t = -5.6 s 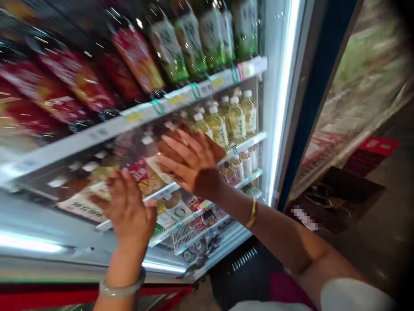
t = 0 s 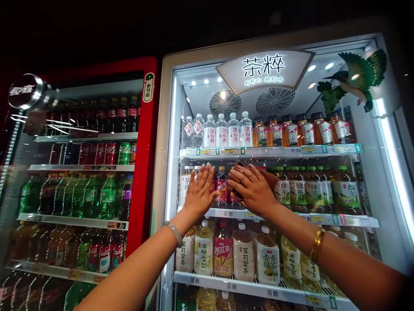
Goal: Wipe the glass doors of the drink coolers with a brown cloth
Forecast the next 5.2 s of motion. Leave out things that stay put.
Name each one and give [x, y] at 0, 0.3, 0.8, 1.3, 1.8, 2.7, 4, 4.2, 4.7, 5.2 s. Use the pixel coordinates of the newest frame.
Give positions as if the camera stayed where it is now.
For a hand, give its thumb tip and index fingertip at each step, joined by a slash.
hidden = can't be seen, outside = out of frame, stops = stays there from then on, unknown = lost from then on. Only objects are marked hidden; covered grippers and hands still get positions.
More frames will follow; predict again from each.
brown cloth: [254, 179] [266, 151] [226, 136] [222, 127] [212, 133] [231, 146] [284, 121] [292, 137] [307, 136] [333, 132]
left hand: [219, 192]/[213, 170] [227, 165]/[220, 141] [201, 150]/[195, 133] [199, 150]/[194, 134] [199, 150]/[193, 134] [204, 152]/[200, 135] [252, 144]/[242, 125] [255, 144]/[242, 125] [280, 142]/[266, 124] [302, 143]/[286, 123]
right hand: [235, 192]/[227, 181] [247, 159]/[243, 147] [212, 141]/[209, 131] [211, 135]/[208, 124] [201, 139]/[199, 130] [223, 160]/[214, 147] [275, 133]/[271, 120] [277, 145]/[271, 133] [290, 145]/[286, 132] [313, 142]/[309, 128]

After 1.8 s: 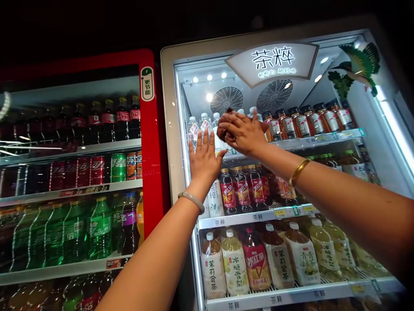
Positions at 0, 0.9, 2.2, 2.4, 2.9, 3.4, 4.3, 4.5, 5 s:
brown cloth: [238, 127] [261, 140] [312, 108] [323, 123] [336, 120] [359, 114] [377, 99] [373, 112] [396, 117]
left hand: [226, 148]/[213, 132] [231, 151]/[221, 133] [282, 134]/[265, 116] [285, 135]/[265, 117] [310, 129]/[290, 114] [333, 128]/[310, 110] [361, 127]/[332, 108] [368, 125]/[335, 109] [396, 135]/[363, 116]
right hand: [225, 136]/[219, 126] [255, 156]/[241, 143] [304, 121]/[296, 109] [308, 133]/[298, 121] [321, 132]/[313, 119] [340, 126]/[334, 113] [361, 111]/[355, 97] [357, 124]/[352, 110] [378, 127]/[372, 113]

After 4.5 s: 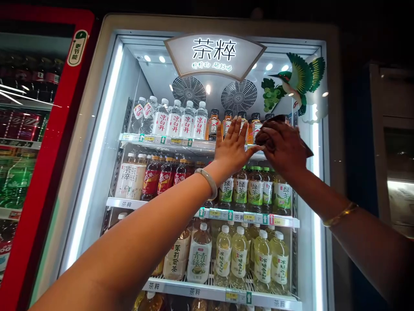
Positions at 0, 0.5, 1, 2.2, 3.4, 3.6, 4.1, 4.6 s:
brown cloth: [278, 134] [297, 144] [313, 153] [291, 166] [301, 172] [290, 194] [275, 199] [267, 197]
left hand: [262, 145]/[249, 122] [284, 162]/[272, 136] [290, 169]/[274, 141] [282, 186]/[263, 156] [271, 197]/[255, 166] [265, 200]/[251, 170] [247, 197]/[234, 168] [237, 200]/[228, 172]
right hand: [263, 142]/[264, 127] [281, 150]/[281, 134] [296, 157]/[296, 141] [278, 177]/[276, 161] [283, 180]/[283, 164] [267, 200]/[268, 183] [256, 202]/[256, 185] [247, 200]/[247, 183]

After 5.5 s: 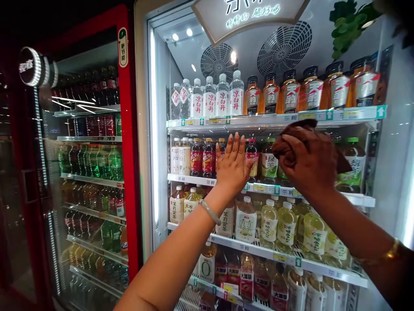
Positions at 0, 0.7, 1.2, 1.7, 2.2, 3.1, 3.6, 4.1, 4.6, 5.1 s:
brown cloth: [307, 147] [243, 155] [220, 156] [210, 155] [195, 157] [185, 154] [180, 160] [172, 183] [176, 192] [186, 199]
left hand: [253, 160]/[245, 138] [213, 153]/[211, 135] [196, 153]/[195, 136] [181, 154]/[181, 137] [172, 155]/[173, 139] [159, 168]/[160, 152] [159, 180]/[158, 164] [161, 199]/[156, 182] [162, 206]/[159, 189] [171, 213]/[168, 197]
right hand: [277, 156]/[280, 137] [227, 162]/[226, 147] [206, 163]/[205, 150] [198, 162]/[197, 148] [183, 163]/[182, 151] [176, 162]/[175, 148] [174, 169]/[173, 158] [171, 195]/[160, 179] [173, 204]/[166, 188] [179, 209]/[175, 196]

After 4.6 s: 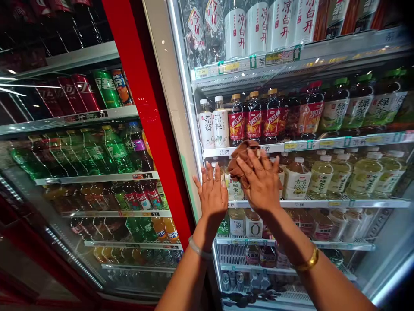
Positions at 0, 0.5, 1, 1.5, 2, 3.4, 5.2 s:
brown cloth: [251, 163] [261, 169] [281, 167] [299, 170] [327, 173] outside hidden
left hand: [221, 184]/[217, 165] [233, 190]/[232, 173] [244, 186]/[243, 168] [269, 190]/[273, 171] [298, 190]/[303, 168] [336, 185]/[344, 160] outside
right hand: [241, 178]/[241, 160] [250, 182]/[248, 169] [269, 180]/[267, 168] [288, 182]/[286, 172] [314, 185]/[314, 174] [393, 178]/[408, 163] unknown

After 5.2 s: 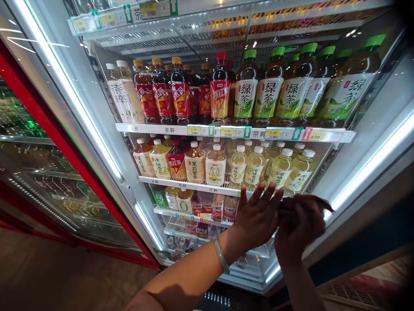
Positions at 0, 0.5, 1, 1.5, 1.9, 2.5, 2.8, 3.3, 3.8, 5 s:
brown cloth: hidden hidden hidden [249, 203] [208, 197] [173, 194] [152, 205] [149, 211] [161, 217] [184, 220]
left hand: [272, 213]/[281, 191] [257, 216]/[263, 196] [235, 213]/[240, 193] [207, 208]/[209, 189] [181, 207]/[181, 189] [148, 205]/[143, 190] [139, 209]/[135, 195] [138, 216]/[135, 202] [149, 220]/[144, 208] [167, 223]/[160, 210]

